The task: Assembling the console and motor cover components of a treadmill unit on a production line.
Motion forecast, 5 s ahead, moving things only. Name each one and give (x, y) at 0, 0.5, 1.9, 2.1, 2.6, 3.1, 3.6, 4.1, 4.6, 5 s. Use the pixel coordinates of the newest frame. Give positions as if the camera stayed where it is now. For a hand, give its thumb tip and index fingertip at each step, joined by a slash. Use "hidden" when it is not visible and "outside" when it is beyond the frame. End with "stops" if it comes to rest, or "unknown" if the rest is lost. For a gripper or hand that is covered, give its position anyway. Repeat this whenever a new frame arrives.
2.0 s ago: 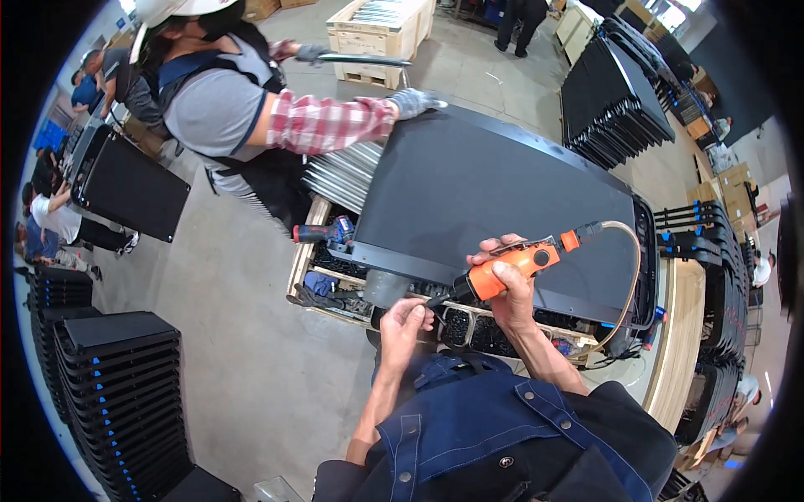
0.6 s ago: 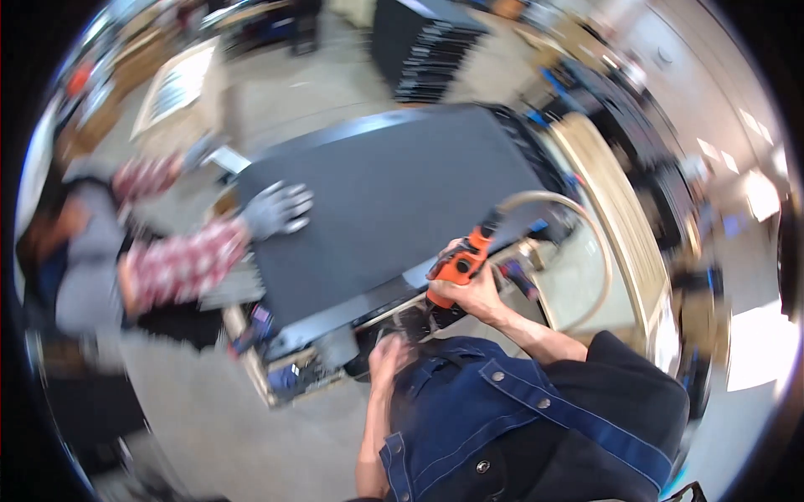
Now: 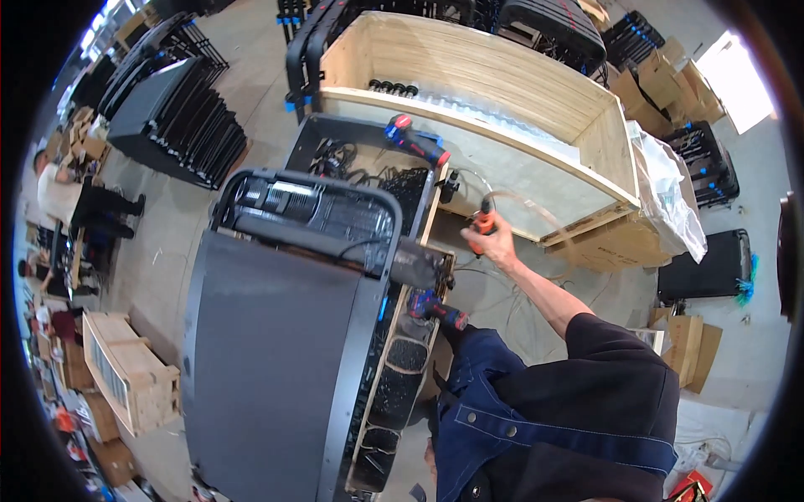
orange pneumatic screwdriver: (482, 226) (441, 235) hidden hidden hidden hidden hidden hidden hidden hidden
steel roller with black pulley: hidden (424, 88) (401, 123) (402, 107) (427, 64) (411, 109) (430, 205) (403, 160) (417, 182) (404, 197)
black rubber drive belt: hidden hidden hidden hidden hidden hidden (333, 162) (366, 145) (408, 182) (393, 194)
left hand: (425, 428)/(433, 429) (422, 401)/(421, 399) (393, 100)/(389, 99) (392, 100)/(389, 99) (397, 71)/(393, 74) (389, 121)/(380, 134) (432, 227)/(427, 232) (412, 172)/(395, 185) (423, 190)/(391, 201) (398, 196)/(369, 210)
right hand: (463, 234)/(472, 221) (440, 239)/(439, 232) (393, 142)/(398, 144) (400, 121)/(400, 126) (454, 99)/(455, 95) (433, 175)/(423, 183) (330, 171)/(337, 164) (364, 127)/(361, 141) (431, 179)/(419, 176) (422, 204)/(370, 189)

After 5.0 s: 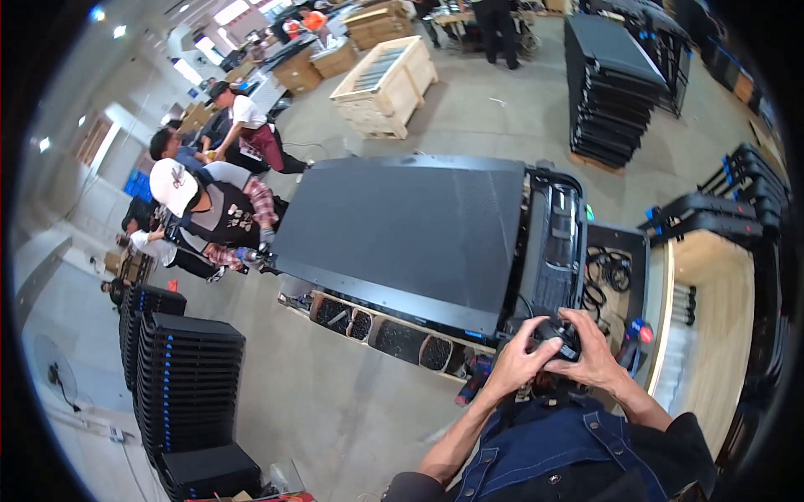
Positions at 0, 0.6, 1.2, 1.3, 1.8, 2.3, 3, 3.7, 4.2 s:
steel roller with black pulley: (550, 348) (507, 158) (484, 161) (486, 158) (498, 242) (523, 234) (537, 241) (548, 251) (535, 251)
black rubber drive belt: (558, 336) (585, 159) (503, 143) (503, 146) (502, 162) hidden hidden hidden hidden
left hand: (557, 341)/(547, 316) (507, 177)/(499, 168) (491, 177)/(482, 163) (477, 208)/(467, 198) (489, 337)/(482, 338) (494, 342)/(490, 344) (517, 337)/(511, 339) (437, 324)/(417, 322) (407, 319)/(405, 316)
right hand: (550, 363)/(561, 316) (573, 145)/(578, 157) (483, 129)/(492, 143) (473, 131)/(484, 147) (488, 149)/(499, 162) (522, 148)/(536, 163) (549, 166)/(549, 174) (553, 158)/(559, 172) (553, 162)/(553, 164)

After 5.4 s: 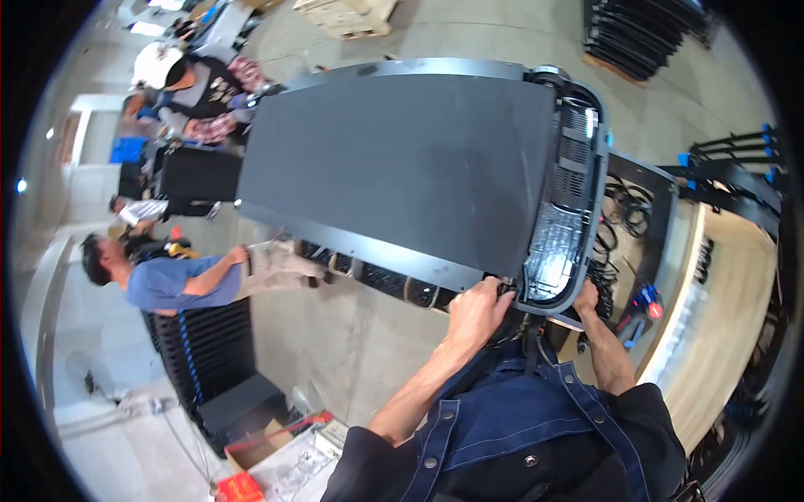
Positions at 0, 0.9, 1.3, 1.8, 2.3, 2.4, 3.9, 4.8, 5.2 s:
steel roller with black pulley: (534, 188) (517, 191) (530, 190) (536, 185) (537, 186) (532, 181) (529, 175) stops
blue cordless drill with long bit: (642, 310) (642, 310) (642, 310) (642, 310) (642, 310) (642, 310) (585, 360) stops
left hand: (506, 294)/(494, 287) (475, 329)/(484, 321) (493, 281)/(506, 284) (483, 276)/(497, 279) (486, 286)/(489, 278) (481, 284)/(485, 278) (488, 288)/(491, 282) stops
right hand: (571, 288)/(582, 280) (510, 349)/(514, 345) (528, 305)/(529, 301) (515, 303)/(515, 295) (522, 308)/(526, 296) (579, 314)/(590, 307) (565, 377)/(581, 351) (556, 380)/(573, 355) (564, 374)/(576, 354)

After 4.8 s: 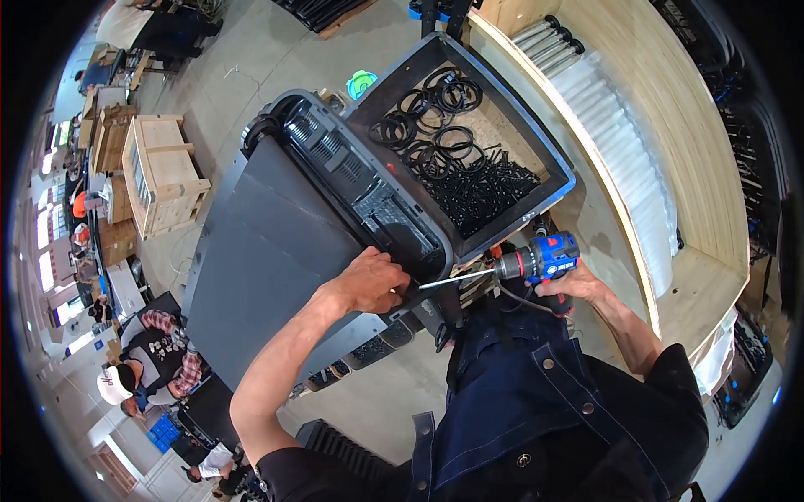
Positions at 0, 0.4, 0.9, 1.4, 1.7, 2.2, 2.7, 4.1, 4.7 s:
black treadmill deck: (283, 251) (283, 251) (283, 251) (283, 251) (283, 251) (283, 251) (283, 251) (247, 358) (215, 283)
blue cordless drill with long bit: (543, 259) (538, 255) (529, 236) (514, 221) (512, 211) (566, 156) (553, 146) hidden (544, 181)
left hand: (396, 301)/(397, 293) (396, 302)/(396, 292) (389, 301)/(399, 288) (365, 278)/(355, 247) (350, 310)/(320, 295) (354, 315)/(323, 302) (359, 308)/(327, 296) (286, 401)/(272, 399) (145, 415)/(127, 401)
right hand: (537, 295)/(530, 260) (537, 285)/(530, 257) (535, 269)/(525, 248) (527, 255)/(518, 245) (525, 247)/(510, 224) (552, 178)/(563, 165) (560, 181)/(575, 154) (345, 366)/(341, 362) (303, 276)/(299, 278)

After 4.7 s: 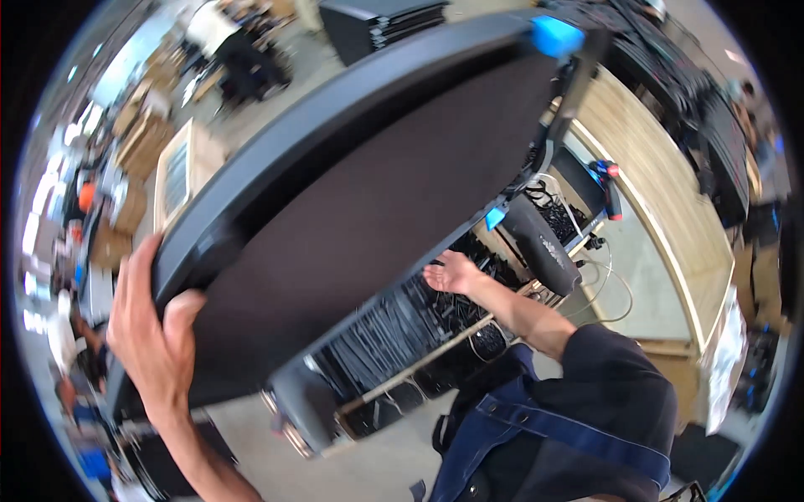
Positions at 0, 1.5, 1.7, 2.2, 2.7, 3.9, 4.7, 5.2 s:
black treadmill deck: (371, 201) (392, 251) (379, 245) (387, 249) (397, 242) stops
blue cordless drill with short bit: (528, 323) (528, 323) (528, 323) (528, 323) (525, 308) (536, 308) (549, 291) (548, 287)
left hand: (181, 275)/(151, 239) (339, 363)/(330, 356) (333, 358)/(325, 351) (334, 365)/(325, 360) (487, 351)/(481, 347) (467, 350)/(472, 343) (468, 323)/(473, 322) (473, 311)/(479, 310)
right hand: (432, 250)/(420, 258) (493, 252)/(483, 252) (502, 286)/(499, 286) (491, 315)/(488, 294) (526, 333)/(540, 300) (552, 332)/(530, 304) (559, 315)/(545, 296) (563, 310)/(548, 290)

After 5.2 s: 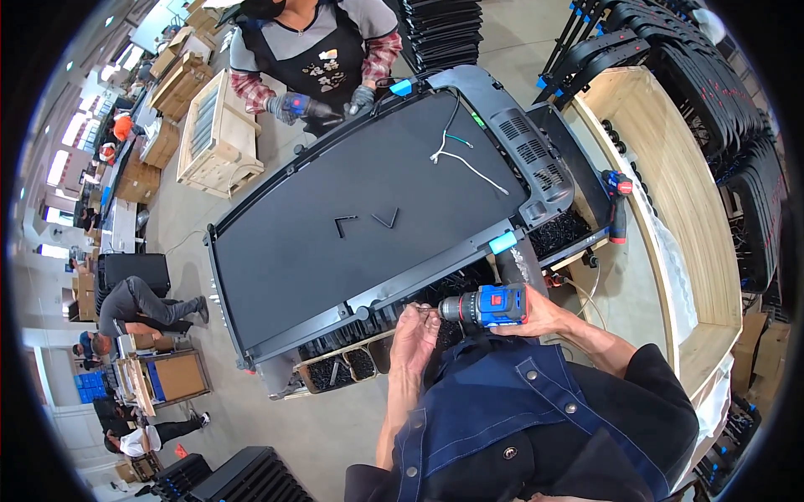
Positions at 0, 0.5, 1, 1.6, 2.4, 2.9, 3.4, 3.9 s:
blue cordless drill with short bit: (490, 305) (495, 293) (518, 284) (552, 276) (520, 237) (506, 230) (494, 237) (488, 239)
black L-shaped bracket: (387, 222) (387, 222) (387, 222) (436, 259) hidden hidden hidden hidden
left hand: (409, 307)/(416, 308) (401, 249)/(407, 254) (419, 242)/(411, 236) (443, 257)/(433, 258) (465, 238)/(460, 231) stops
right hand: (498, 333)/(492, 308) (496, 319)/(493, 294) (514, 313)/(516, 293) (540, 306)/(539, 277) (544, 261)/(544, 251) (535, 251)/(528, 234) (527, 243)/(518, 231) (522, 231)/(500, 219)

